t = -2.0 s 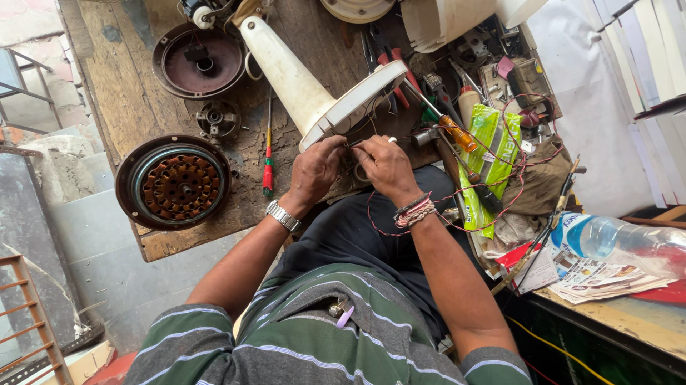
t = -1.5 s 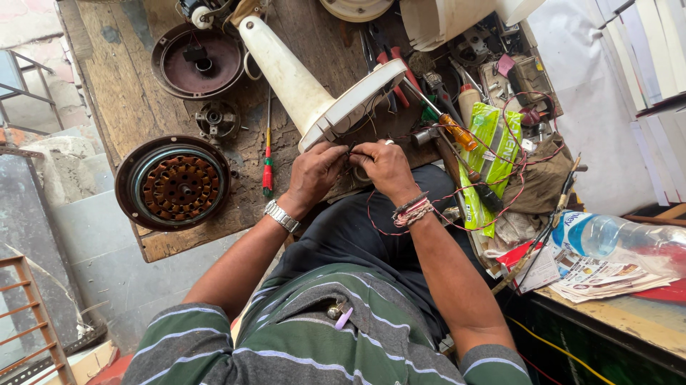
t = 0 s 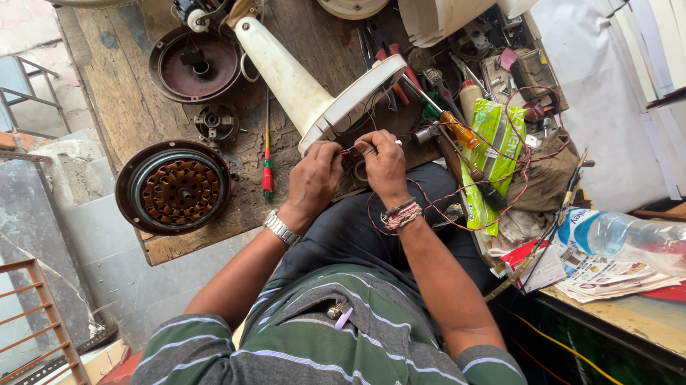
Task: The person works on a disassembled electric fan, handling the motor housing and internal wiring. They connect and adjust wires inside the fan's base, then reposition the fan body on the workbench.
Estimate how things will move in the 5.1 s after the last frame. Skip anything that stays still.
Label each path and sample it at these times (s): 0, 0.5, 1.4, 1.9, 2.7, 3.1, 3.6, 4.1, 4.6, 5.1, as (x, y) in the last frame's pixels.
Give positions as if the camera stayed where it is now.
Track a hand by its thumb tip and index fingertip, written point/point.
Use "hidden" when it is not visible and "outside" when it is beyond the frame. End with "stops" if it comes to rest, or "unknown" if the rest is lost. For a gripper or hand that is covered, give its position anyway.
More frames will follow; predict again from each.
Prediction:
red and black twisted wire: (431, 205) (431, 204) (413, 229) (432, 204) stops
left hand: (340, 156)/(337, 150) (336, 146)/(332, 144) (339, 146)/(336, 141) (339, 145)/(335, 141) (340, 156)/(345, 146) (337, 150)/(334, 144) (334, 152)/(330, 152) (330, 161)/(327, 161) (324, 150)/(324, 150) (329, 160)/(321, 164)
right hand: (356, 144)/(360, 144) (344, 157)/(352, 151) (396, 198)/(398, 212) (352, 155)/(357, 142) (349, 153)/(350, 142) (342, 139)/(343, 140) (343, 146)/(341, 144) (341, 155)/(340, 152) (340, 148)/(341, 148) (341, 149)/(344, 146)

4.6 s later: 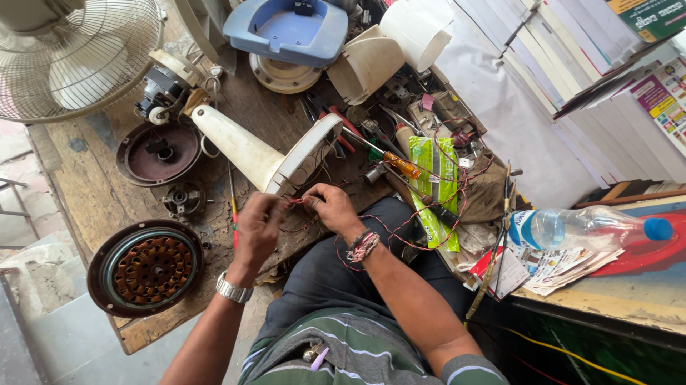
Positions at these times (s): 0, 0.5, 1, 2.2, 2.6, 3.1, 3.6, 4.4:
red and black twisted wire: (392, 234) (393, 233) (391, 235) (395, 234) (406, 225) (394, 234) (405, 223) (399, 227)
left hand: (284, 204)/(285, 204) (292, 213)/(285, 218) (318, 280)/(319, 275) (308, 209)/(310, 208) (308, 208)/(310, 213) (310, 208)/(311, 211) (307, 214)/(299, 213) (301, 219)/(303, 208)
right hand: (303, 200)/(304, 201) (303, 201)/(306, 198) (311, 194)/(310, 189) (320, 207)/(319, 197) (322, 212)/(319, 210) (316, 212)/(317, 208) (313, 205)/(298, 199) (309, 223)/(310, 215)

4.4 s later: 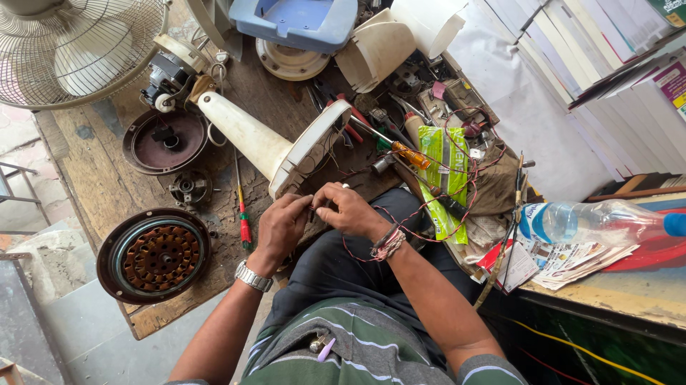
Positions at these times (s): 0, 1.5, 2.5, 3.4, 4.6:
red and black twisted wire: (407, 218) (420, 207) (415, 211) (382, 253) (407, 217)
left hand: (308, 209)/(310, 198) (299, 206)/(303, 195) (301, 197)/(302, 190) (307, 200)/(308, 192) (315, 197)/(310, 190)
right hand: (316, 213)/(317, 206) (335, 224)/(340, 226) (351, 184)/(351, 178) (365, 222)/(365, 221) (328, 193)/(327, 189)

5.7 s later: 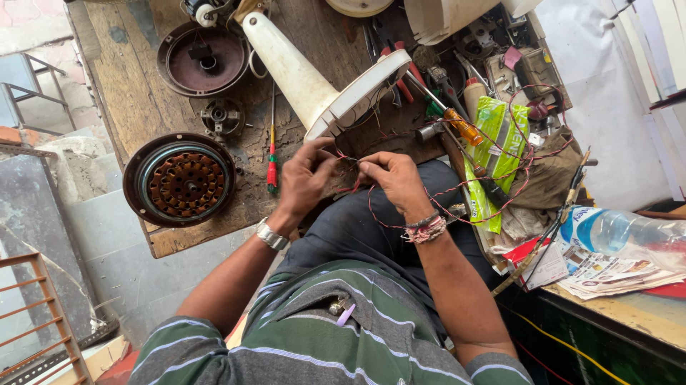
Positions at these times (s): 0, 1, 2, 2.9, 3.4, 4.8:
red and black twisted wire: (437, 196) (452, 189) (429, 199) (454, 188) (426, 211) (427, 205)
left hand: (332, 163)/(332, 145) (349, 205)/(356, 207) (316, 165)/(309, 160) (314, 154)/(309, 142) (311, 154)/(311, 144) (314, 157)/(311, 155)
right hand: (362, 166)/(358, 164) (373, 180)/(371, 180) (477, 135)/(483, 127) (380, 124)/(379, 125) (396, 103)/(395, 103) (363, 139)/(361, 131)

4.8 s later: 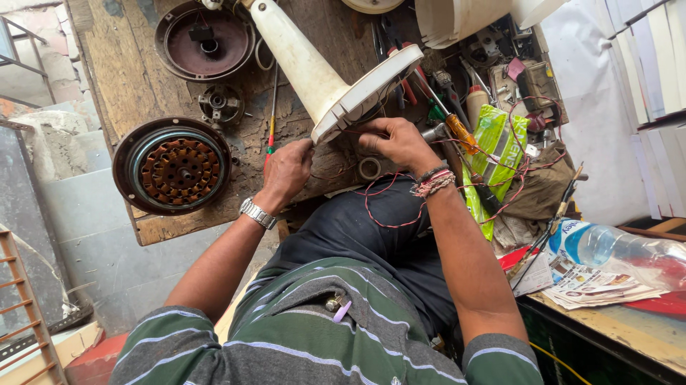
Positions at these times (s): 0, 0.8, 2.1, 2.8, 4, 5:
red and black twisted wire: (422, 209) (422, 209) (435, 195) (441, 193) (414, 218) (443, 195)
left hand: (312, 152)/(309, 149) (304, 161)/(306, 148) (298, 188)/(289, 193) (330, 157)/(329, 137) (331, 143)/(339, 133) (328, 149)/(339, 141)
right hand: (363, 138)/(361, 129) (391, 126)/(391, 119) (328, 123)/(313, 112) (361, 127)/(354, 125) (427, 203)/(418, 193) (373, 127)/(372, 132)

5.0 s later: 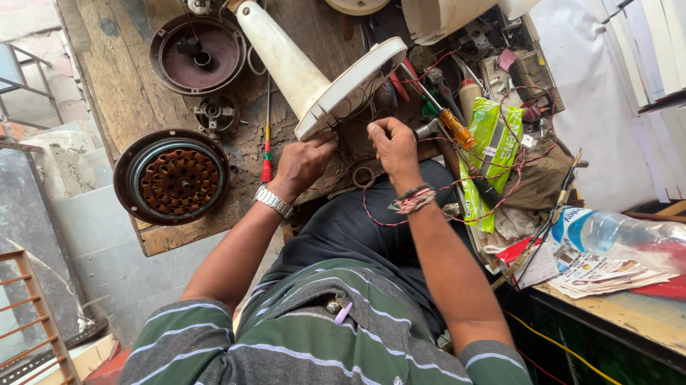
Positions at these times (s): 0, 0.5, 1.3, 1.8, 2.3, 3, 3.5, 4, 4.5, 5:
red and black twisted wire: (442, 189) (442, 189) (440, 190) (447, 185) (420, 193) (404, 146) (420, 141) (548, 16) (513, 64) (513, 64)
left hand: (325, 151)/(335, 142) (335, 144)/(337, 137) (301, 165)/(303, 167) (319, 170)/(321, 170) (305, 153)/(308, 149) (246, 132)/(252, 124) (339, 162)/(348, 145) (470, 5)/outside (293, 130)/(288, 125) (305, 158)/(300, 155)
right hand: (368, 127)/(367, 131) (378, 127)/(376, 125) (348, 116)/(320, 100) (358, 126)/(357, 99) (494, 84)/(479, 75) (438, 205)/(433, 198) (516, 158)/(498, 152) outside (340, 149)/(336, 137) (321, 147)/(323, 136)

